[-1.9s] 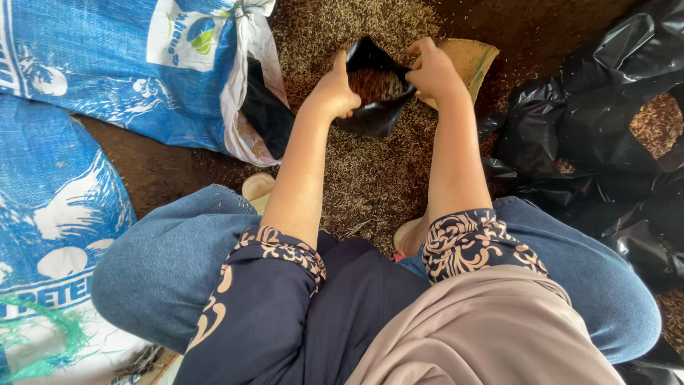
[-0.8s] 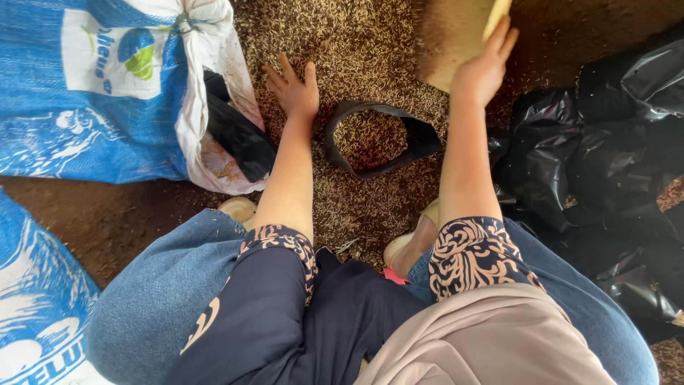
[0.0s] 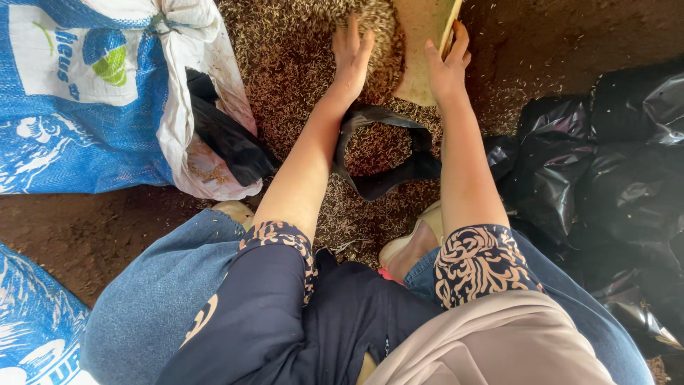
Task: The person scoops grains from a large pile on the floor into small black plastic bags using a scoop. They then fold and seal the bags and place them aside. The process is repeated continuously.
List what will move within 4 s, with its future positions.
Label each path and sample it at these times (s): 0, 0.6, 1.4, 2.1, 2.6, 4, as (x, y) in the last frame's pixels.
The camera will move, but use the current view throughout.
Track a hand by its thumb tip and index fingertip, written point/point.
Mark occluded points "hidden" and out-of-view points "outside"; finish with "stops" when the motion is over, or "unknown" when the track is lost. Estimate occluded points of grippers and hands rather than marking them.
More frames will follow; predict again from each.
tan plastic scoop: (425, 45) (435, 54) (402, 129) (481, 85) (448, 79) (452, 94)
black bag with grain: (383, 151) (383, 151) (361, 142) (371, 138) stops
left hand: (369, 36)/(352, 11) (371, 67)/(357, 65) (327, 104)/(325, 90) (371, 114)/(364, 114) (316, 89)/(284, 81) (333, 95)/(328, 81)
right hand: (431, 46)/(461, 22) (474, 35)/(488, 23) (428, 124)/(463, 78) (483, 93)/(542, 82) (453, 86)/(494, 72) (481, 90)/(505, 55)

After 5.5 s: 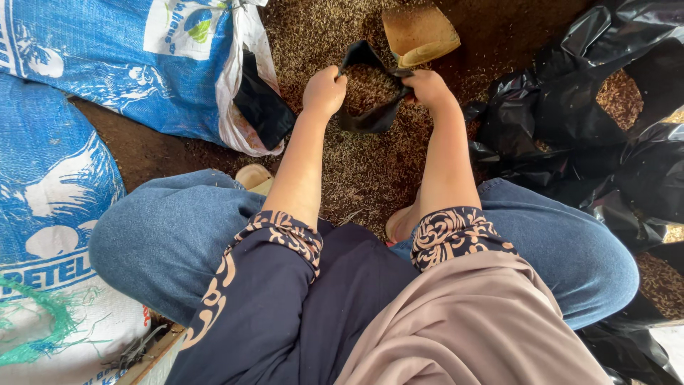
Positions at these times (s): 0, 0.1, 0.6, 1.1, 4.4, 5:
black bag with grain: (371, 90) (373, 92) (389, 96) (378, 103) hidden hidden
left hand: (341, 79)/(332, 89) (340, 84)/(335, 90) (363, 87)/(357, 99) (351, 69)/(334, 72) (413, 37)/(405, 62) (289, 106)/(279, 109)
right hand: (403, 80)/(402, 87) (407, 82)/(411, 89) (414, 99)/(416, 111) (401, 86)/(431, 64) (462, 51)/(475, 55) (345, 101)/(356, 99)

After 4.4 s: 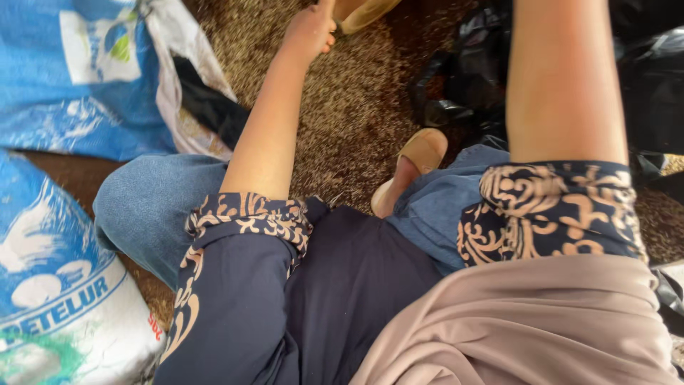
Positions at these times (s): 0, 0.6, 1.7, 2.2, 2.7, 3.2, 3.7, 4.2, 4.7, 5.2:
flat stack of black bags: (210, 103) (200, 116) (216, 66) (249, 58) (252, 61) (253, 66) (253, 71) (253, 76) (237, 95) (140, 79)
empty black plastic bag: hidden hidden hidden hidden hidden hidden hidden (256, 62) (286, 86) (320, 45)
left hand: (328, 4)/(332, 32) (232, 107)/(224, 113) (210, 77)/(204, 62) (228, 59)/(243, 47) (237, 63)/(244, 49) (236, 69)/(243, 57) (237, 73)/(244, 62) (250, 75)/(245, 68) (218, 95)/(222, 92) (121, 117)/(110, 106)
right hand: (382, 7)/(400, 7) (286, 88)/(298, 83) (209, 52)/(207, 47) (237, 62)/(239, 36) (243, 61)/(244, 46) (243, 69)/(245, 51) (243, 73)/(247, 54) (261, 78)/(266, 79) (301, 74)/(298, 65) (362, 55)/(362, 42)

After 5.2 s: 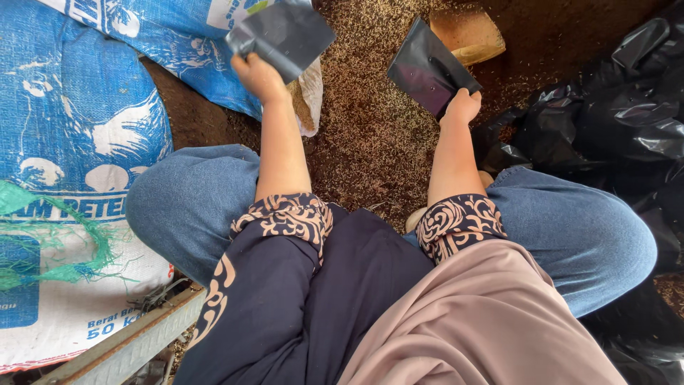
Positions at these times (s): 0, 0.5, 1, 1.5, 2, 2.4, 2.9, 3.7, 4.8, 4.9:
flat stack of black bags: (282, 37) (322, 94) (328, 86) (317, 54) (272, 66) (278, 71) stops
empty black plastic bag: (430, 68) (407, 75) (398, 73) (402, 61) (396, 65) (423, 54) (429, 30) (411, 76) (405, 72) (404, 72)
left hand: (253, 61)/(248, 49) (279, 91)/(257, 86) (316, 103)/(291, 87) (295, 85)/(282, 75) (314, 100)/(295, 79) (376, 75)/(393, 100) (420, 56)/(420, 46) (415, 48)/(420, 50) (408, 57)/(407, 60) (406, 57)/(404, 60)
right hand: (463, 89)/(466, 79) (443, 76)/(442, 68) (433, 72)/(432, 64) (432, 66)/(433, 57) (430, 63)/(428, 56) (436, 61)/(438, 55) (439, 50)/(441, 42) (428, 51)/(426, 54) (418, 51)/(415, 60) (418, 52)/(414, 61)

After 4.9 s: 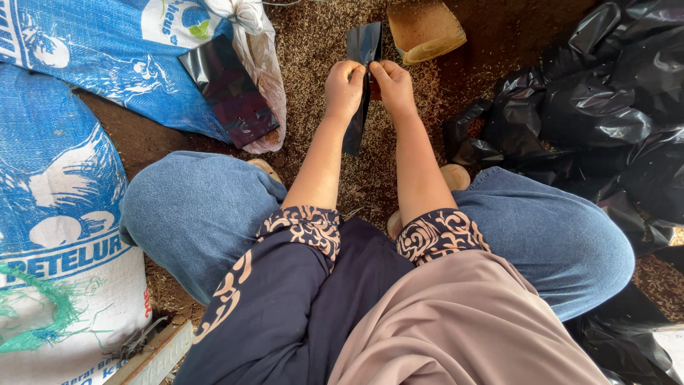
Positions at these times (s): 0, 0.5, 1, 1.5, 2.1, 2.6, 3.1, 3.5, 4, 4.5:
empty black plastic bag: (362, 83) (368, 69) (361, 48) (387, 56) (360, 90) (362, 72) (361, 65) (355, 63) (359, 62) (352, 66)
left hand: (362, 67)/(361, 70) (344, 58)/(347, 70) (361, 78)/(351, 81) (357, 97)/(353, 96) (342, 72)/(345, 81) (367, 90)/(368, 64) (372, 74)/(369, 65) (365, 71)/(368, 67) (372, 76)/(370, 68) (361, 75)/(362, 74)
right hand: (374, 63)/(371, 72) (398, 59)/(390, 63) (371, 73)/(373, 81) (395, 72)/(397, 64) (369, 86)/(365, 87) (374, 67)/(375, 72) (376, 67)/(374, 71) (375, 67)/(375, 71) (377, 69)/(375, 71) (369, 69)/(374, 76)

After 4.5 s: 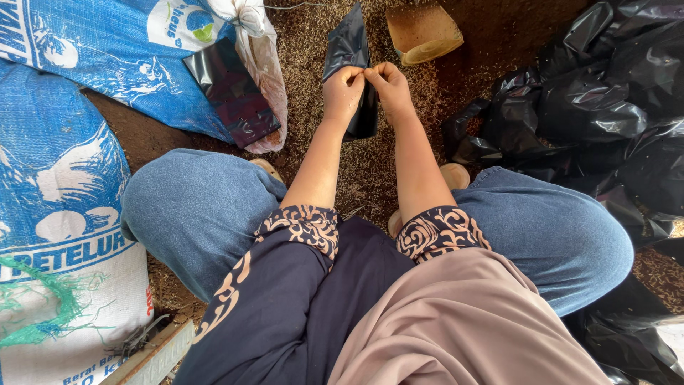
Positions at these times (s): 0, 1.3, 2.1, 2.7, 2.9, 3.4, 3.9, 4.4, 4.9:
empty black plastic bag: (353, 66) (373, 100) (357, 76) (358, 68) (351, 70) (372, 95) (369, 98) (353, 100) (337, 93)
left hand: (361, 75)/(363, 74) (355, 72)/(350, 82) (366, 70)/(362, 72) (333, 64)/(335, 74) (308, 64)/(310, 68) (351, 90)/(342, 68) (344, 89)/(339, 88) (316, 96)/(313, 84) (302, 91)/(301, 93)
right hand: (370, 69)/(374, 76) (398, 64)/(403, 72) (413, 50)/(399, 66) (375, 73)/(379, 82) (394, 82)/(398, 83) (397, 71)/(402, 60) (404, 96)/(409, 82) (388, 87)/(389, 85) (366, 97)/(375, 87)

